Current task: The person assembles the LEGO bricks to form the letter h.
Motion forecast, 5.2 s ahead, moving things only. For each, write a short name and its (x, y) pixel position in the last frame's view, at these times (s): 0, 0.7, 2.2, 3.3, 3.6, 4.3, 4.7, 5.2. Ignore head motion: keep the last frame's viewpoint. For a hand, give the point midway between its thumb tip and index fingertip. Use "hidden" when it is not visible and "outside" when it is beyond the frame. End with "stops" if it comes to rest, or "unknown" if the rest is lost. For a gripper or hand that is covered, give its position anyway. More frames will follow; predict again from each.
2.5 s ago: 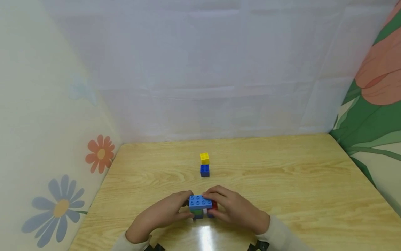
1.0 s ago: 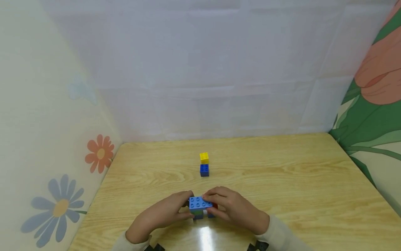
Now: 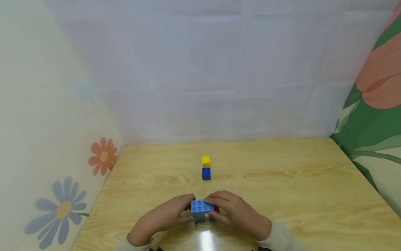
dark blue 2x2 brick: (206, 174) (206, 174) (206, 174) (207, 175) (208, 177) (208, 173) (207, 177) (201, 190)
right hand: (193, 206) (197, 198) (196, 170) (197, 173) (198, 173) (199, 171) (198, 174) (193, 188)

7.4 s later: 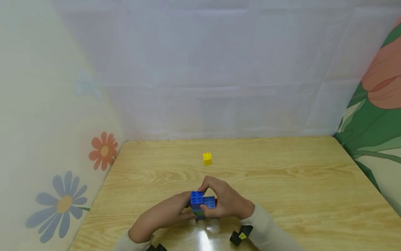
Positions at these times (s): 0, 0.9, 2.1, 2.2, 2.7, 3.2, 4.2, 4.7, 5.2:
right hand: (187, 197) (188, 198) (186, 198) (187, 196) (193, 186) (198, 174) (201, 164) (197, 157) (196, 159)

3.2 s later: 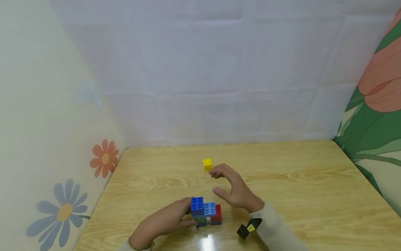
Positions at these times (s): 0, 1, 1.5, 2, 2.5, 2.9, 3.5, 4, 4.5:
yellow 2x2 brick: (207, 165) (207, 165) (207, 165) (207, 165) (212, 171) (217, 181) (203, 194) (199, 197) (198, 197)
right hand: (198, 179) (201, 169) (197, 163) (197, 165) (202, 170) (207, 179) (195, 193) (190, 196) (188, 197)

